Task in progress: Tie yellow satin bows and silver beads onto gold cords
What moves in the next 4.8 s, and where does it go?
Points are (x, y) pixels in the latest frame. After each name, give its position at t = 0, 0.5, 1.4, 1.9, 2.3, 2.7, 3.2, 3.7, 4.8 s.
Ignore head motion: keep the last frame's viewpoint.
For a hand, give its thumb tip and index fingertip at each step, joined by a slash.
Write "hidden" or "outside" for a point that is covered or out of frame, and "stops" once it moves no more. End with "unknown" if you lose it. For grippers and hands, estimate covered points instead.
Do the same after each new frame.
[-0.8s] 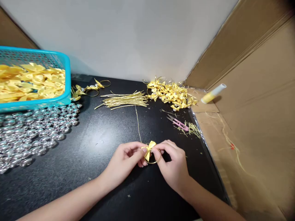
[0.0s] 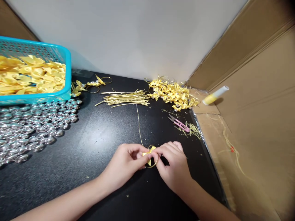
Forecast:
yellow satin bow with silver bead: (150, 153) (149, 154) (150, 156) (141, 139) (131, 127) (136, 137) (112, 125) outside (99, 198)
long gold cord: (140, 131) (139, 131) (139, 133) (158, 150) (165, 134) (167, 134) (150, 138) (153, 170) (149, 157)
left hand: (153, 156)/(152, 159) (152, 156)/(151, 160) (151, 157)/(151, 162) (143, 140)/(141, 143) (132, 129)/(131, 131) (136, 140)/(135, 140) (109, 135)/(112, 134) outside (97, 207)/(90, 218)
right hand: (155, 151)/(155, 158) (153, 153)/(148, 149) (152, 154)/(152, 162) (185, 165)/(185, 174) (234, 146)/(229, 152) (230, 126)/(227, 131) (175, 136)/(177, 140) (175, 123)/(173, 124) (198, 87)/(208, 106)

